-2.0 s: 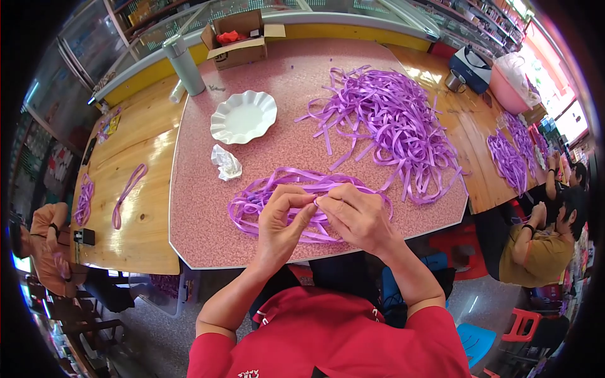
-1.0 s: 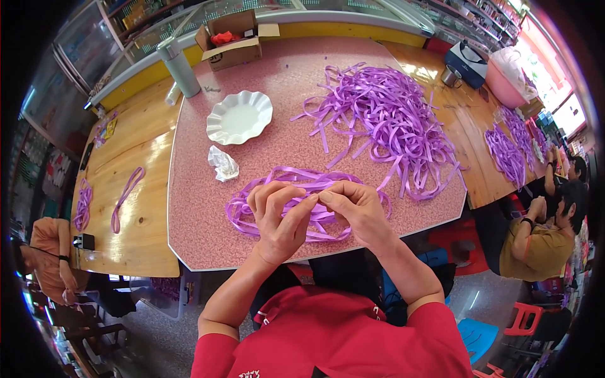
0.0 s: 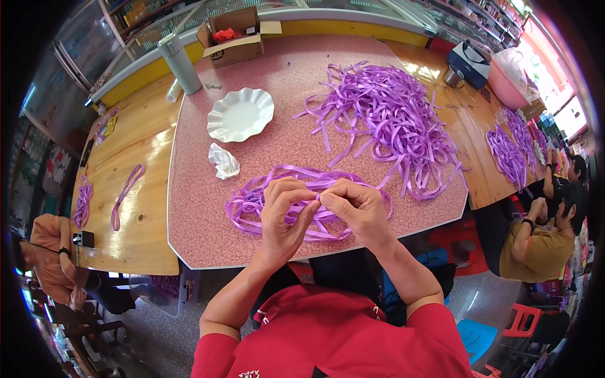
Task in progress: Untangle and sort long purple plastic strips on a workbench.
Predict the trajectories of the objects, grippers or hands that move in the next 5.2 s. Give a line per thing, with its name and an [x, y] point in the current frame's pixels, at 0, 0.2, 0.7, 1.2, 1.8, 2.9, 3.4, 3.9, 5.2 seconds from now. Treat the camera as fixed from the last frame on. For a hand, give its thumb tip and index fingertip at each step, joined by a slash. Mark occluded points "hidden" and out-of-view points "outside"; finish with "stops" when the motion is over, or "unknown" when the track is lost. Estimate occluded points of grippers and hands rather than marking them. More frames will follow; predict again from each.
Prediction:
long purple strip: [319, 198] [321, 201] [321, 199] [322, 203] [322, 200] [326, 202] [329, 205] [329, 207] [332, 215]
left hand: [317, 204]/[311, 194] [324, 210]/[314, 199] [317, 205]/[316, 199] [325, 216]/[316, 205] [317, 205]/[317, 202] [322, 208]/[315, 204] [324, 209]/[321, 206] [325, 209]/[325, 208] [332, 225]/[325, 220]
right hand: [326, 197]/[321, 199] [331, 196]/[326, 203] [331, 195]/[325, 203] [333, 196]/[327, 203] [333, 192]/[327, 201] [334, 208]/[332, 199] [338, 210]/[335, 203] [337, 212]/[333, 202] [340, 223]/[338, 214]

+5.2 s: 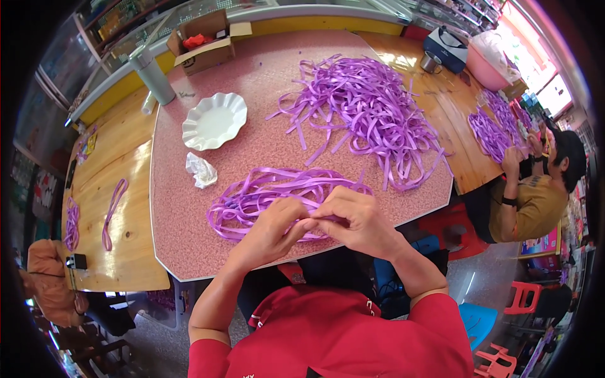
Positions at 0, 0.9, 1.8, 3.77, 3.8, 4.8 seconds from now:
long purple strip: [312, 215] [286, 249] [295, 184] hidden hidden hidden
long purple strip: hidden hidden [419, 158] [312, 201] [310, 202] [303, 200]
left hand: [313, 225]/[306, 221] [319, 250]/[326, 227] [250, 201]/[248, 201] [285, 187]/[305, 209] [291, 190]/[307, 215] [297, 212]/[290, 208]
right hand: [321, 223]/[318, 214] [299, 253]/[300, 244] [464, 148]/[460, 144] [317, 206]/[316, 198] [316, 207]/[316, 199] [312, 207]/[309, 204]

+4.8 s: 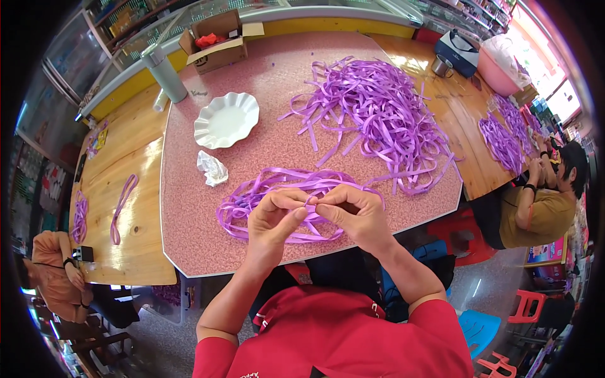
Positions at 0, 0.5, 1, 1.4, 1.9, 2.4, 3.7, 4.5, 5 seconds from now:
left hand: [307, 213]/[300, 209] [313, 212]/[307, 206] [298, 197]/[309, 201] [311, 207]/[308, 201] [310, 202]/[301, 196] [308, 204]/[303, 197] [310, 208]/[304, 204] [314, 214]/[309, 211] [311, 213]/[310, 205]

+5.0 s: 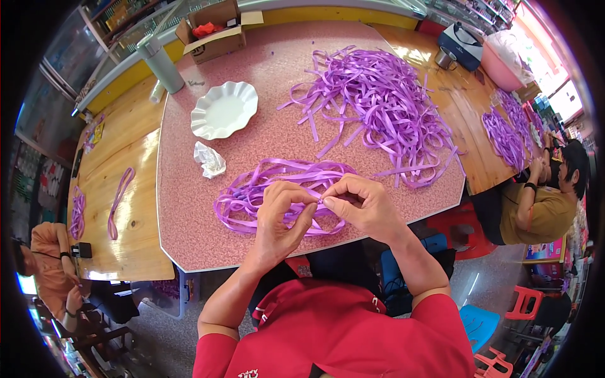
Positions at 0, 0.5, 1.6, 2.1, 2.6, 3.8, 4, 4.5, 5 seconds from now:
long purple strip: [320, 200] [319, 201] [354, 177] [369, 197] [370, 196] [309, 200] [308, 189] [324, 189] [305, 201]
left hand: [311, 206]/[311, 198] [312, 208]/[308, 199] [247, 240]/[242, 242] [246, 233]/[233, 237] [303, 223]/[302, 214] [181, 202]/[185, 221] [158, 199]/[162, 216] [185, 190]/[186, 188] [366, 212]/[390, 216]
right hand: [328, 202]/[325, 199] [329, 206]/[325, 199] [361, 188]/[358, 180] [316, 220]/[313, 213] [318, 219]/[315, 209] [381, 200]/[381, 195] [422, 183]/[423, 180] [421, 191]/[420, 182] [381, 219]/[381, 206]

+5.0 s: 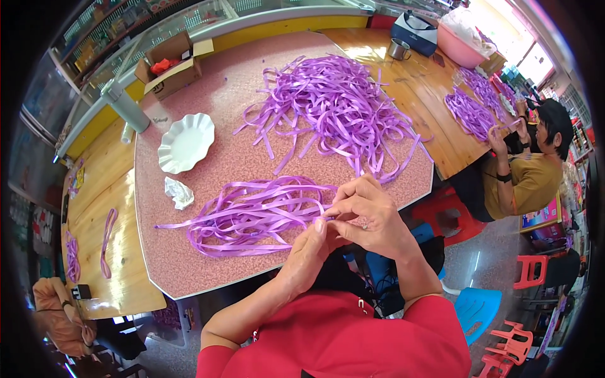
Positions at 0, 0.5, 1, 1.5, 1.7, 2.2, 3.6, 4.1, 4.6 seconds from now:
long purple strip: [260, 219] [251, 216] [300, 188] [312, 199] [319, 200] [276, 219] [282, 217] [283, 219] [281, 222]
left hand: [321, 220]/[349, 219] [301, 212]/[323, 212] [202, 195]/[215, 180] [189, 200]/[202, 186] [241, 204]/[253, 194] [279, 226]/[282, 215] [278, 222]/[280, 213] [280, 226]/[281, 216] [279, 227]/[279, 218]
right hand: [338, 224]/[333, 211] [317, 229]/[316, 216] [450, 178]/[443, 173] [463, 173]/[459, 170] [401, 177]/[397, 171] [278, 223]/[272, 211] [288, 215]/[283, 207] [291, 217]/[286, 208] [291, 225]/[287, 219]

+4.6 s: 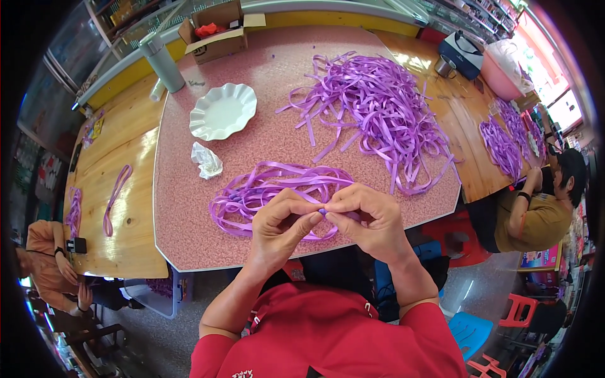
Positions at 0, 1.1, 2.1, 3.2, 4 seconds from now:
left hand: [319, 217]/[320, 208] [314, 209]/[316, 198] [325, 220]/[325, 209] [308, 208]/[310, 204] [313, 214]/[310, 219]
right hand: [332, 217]/[331, 210] [336, 198]/[333, 194] [328, 192]/[327, 192] [322, 208]/[320, 195] [329, 217]/[318, 207]

